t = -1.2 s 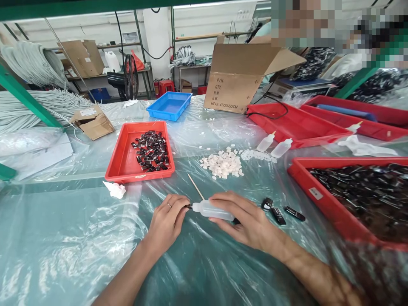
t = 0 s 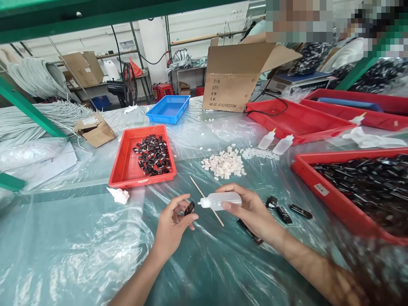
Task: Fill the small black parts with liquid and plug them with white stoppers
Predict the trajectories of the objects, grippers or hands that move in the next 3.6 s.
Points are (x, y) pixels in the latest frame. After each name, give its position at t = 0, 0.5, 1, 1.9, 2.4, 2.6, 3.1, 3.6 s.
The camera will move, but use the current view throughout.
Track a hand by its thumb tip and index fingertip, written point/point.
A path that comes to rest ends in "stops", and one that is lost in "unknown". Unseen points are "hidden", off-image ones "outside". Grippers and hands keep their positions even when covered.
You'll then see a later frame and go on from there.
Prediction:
translucent plastic squeeze bottle: (221, 201) (219, 204) (216, 213) (221, 195) (215, 185) stops
small black plastic part: (189, 208) (185, 206) (189, 209) (188, 210) (190, 211) (190, 211) (193, 213) (198, 216)
small white stopper: hidden hidden hidden hidden hidden hidden (230, 175) (207, 215)
left hand: (199, 214)/(191, 198) (187, 208)/(189, 207) (188, 212)/(195, 208) (185, 214)/(195, 206) (188, 213)/(197, 208) (189, 213)/(197, 208) (191, 215)/(199, 211) (196, 218)/(201, 217)
right hand: (218, 203)/(216, 197) (215, 210)/(215, 201) (214, 219)/(208, 206) (220, 199)/(220, 191) (220, 191)/(221, 180) (238, 172)/(239, 174) (231, 180)/(229, 181) (207, 218)/(209, 217)

